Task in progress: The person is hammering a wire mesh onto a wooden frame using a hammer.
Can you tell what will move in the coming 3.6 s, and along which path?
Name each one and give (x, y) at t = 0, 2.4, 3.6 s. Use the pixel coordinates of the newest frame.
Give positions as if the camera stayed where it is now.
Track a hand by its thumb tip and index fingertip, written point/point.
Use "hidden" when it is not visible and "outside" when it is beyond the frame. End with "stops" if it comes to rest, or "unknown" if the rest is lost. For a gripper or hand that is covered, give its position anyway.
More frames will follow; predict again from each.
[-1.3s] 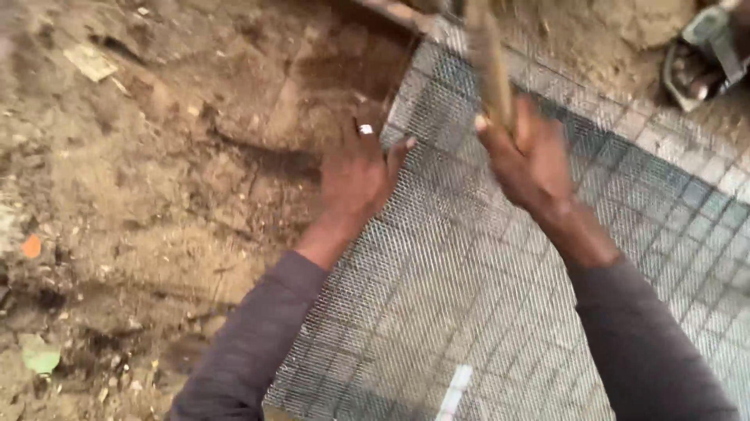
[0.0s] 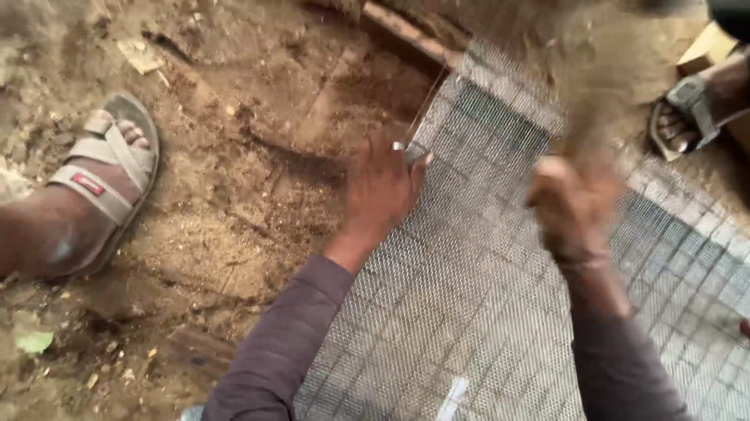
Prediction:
left hand: (423, 157)/(396, 149) outside/(296, 357) outside/(341, 384)
right hand: (526, 156)/(528, 149) outside outside

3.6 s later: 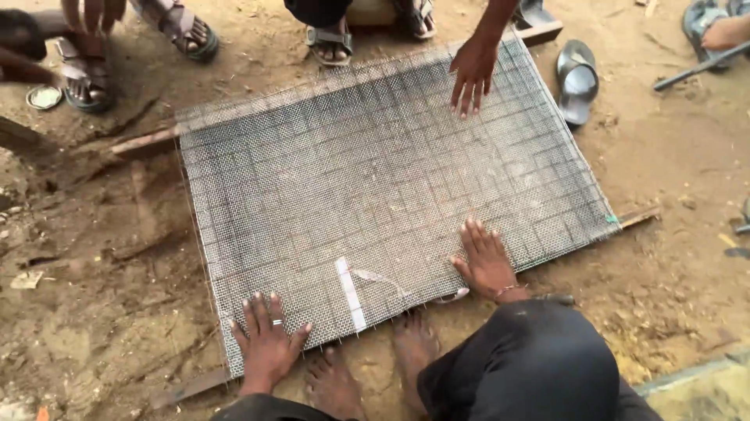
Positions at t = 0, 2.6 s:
wooden frame with wire mesh: (389, 196) (366, 162)
left hand: (308, 327)/(272, 292) outside

